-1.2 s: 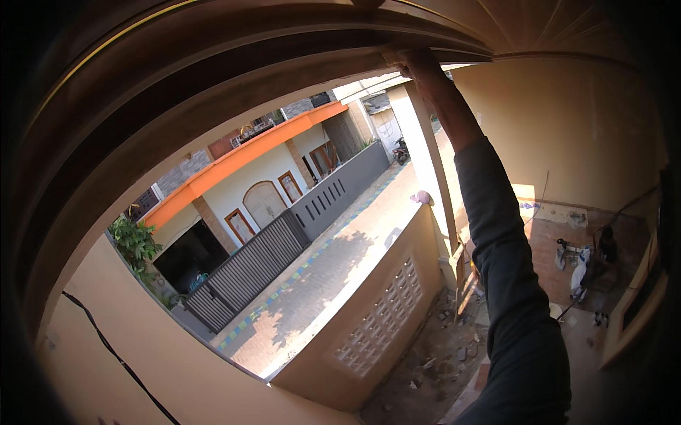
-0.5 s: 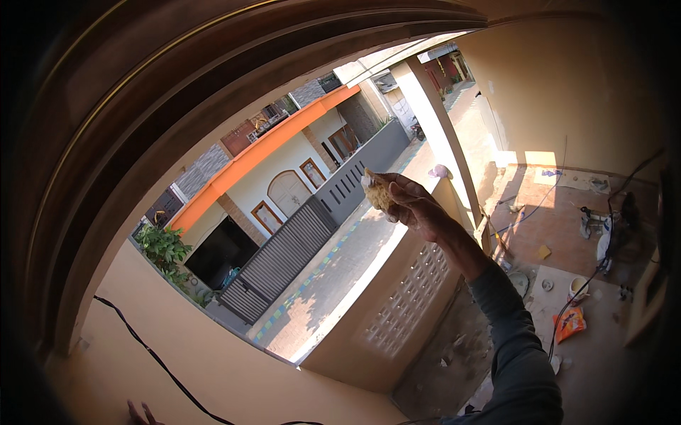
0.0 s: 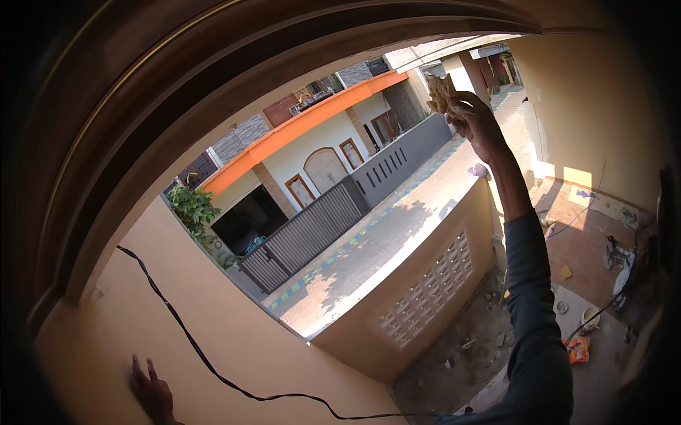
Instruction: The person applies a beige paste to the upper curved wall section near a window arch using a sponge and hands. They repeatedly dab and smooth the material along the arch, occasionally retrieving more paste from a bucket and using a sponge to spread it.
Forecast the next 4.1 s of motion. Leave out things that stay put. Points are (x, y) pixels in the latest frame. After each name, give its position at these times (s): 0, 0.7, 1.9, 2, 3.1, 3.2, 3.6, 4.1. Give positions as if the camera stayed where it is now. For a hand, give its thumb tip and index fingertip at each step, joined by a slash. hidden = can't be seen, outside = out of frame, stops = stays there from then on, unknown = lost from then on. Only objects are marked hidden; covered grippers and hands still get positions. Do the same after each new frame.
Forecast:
worn yellow sponge: (439, 95) (410, 10) (416, 70) (414, 80) (325, 402) (320, 405) stops
left hand: (152, 384)/(144, 363) (157, 382)/(143, 360) (152, 379)/(140, 356) (150, 379)/(140, 356) (314, 404)/(317, 399) (316, 410)/(315, 404) (313, 411)/(311, 407) (322, 416)/(319, 411)
right hand: (449, 96)/(445, 89) (407, 16)/(405, 8) (431, 80)/(421, 71) (432, 88)/(422, 79) (347, 405)/(337, 399) (342, 408)/(331, 403) (330, 414)/(329, 400) (325, 412)/(326, 404)

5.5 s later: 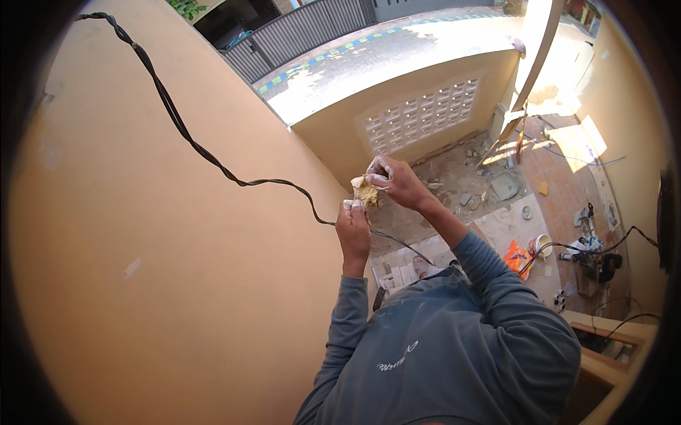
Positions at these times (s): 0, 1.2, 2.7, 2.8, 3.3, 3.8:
worn yellow sponge: (366, 193) (380, 186) (383, 194) (373, 195) (359, 193) (371, 189)
left hand: (359, 202)/(359, 207) (370, 201)/(367, 199) (365, 203)/(364, 201) (354, 197)/(355, 197) (353, 194)/(344, 194) (357, 195)/(346, 195)
right hand: (369, 178)/(374, 171) (381, 167)/(381, 165) (383, 171)/(388, 165) (382, 172)/(385, 168) (371, 196)/(377, 176) (384, 171)/(375, 171)

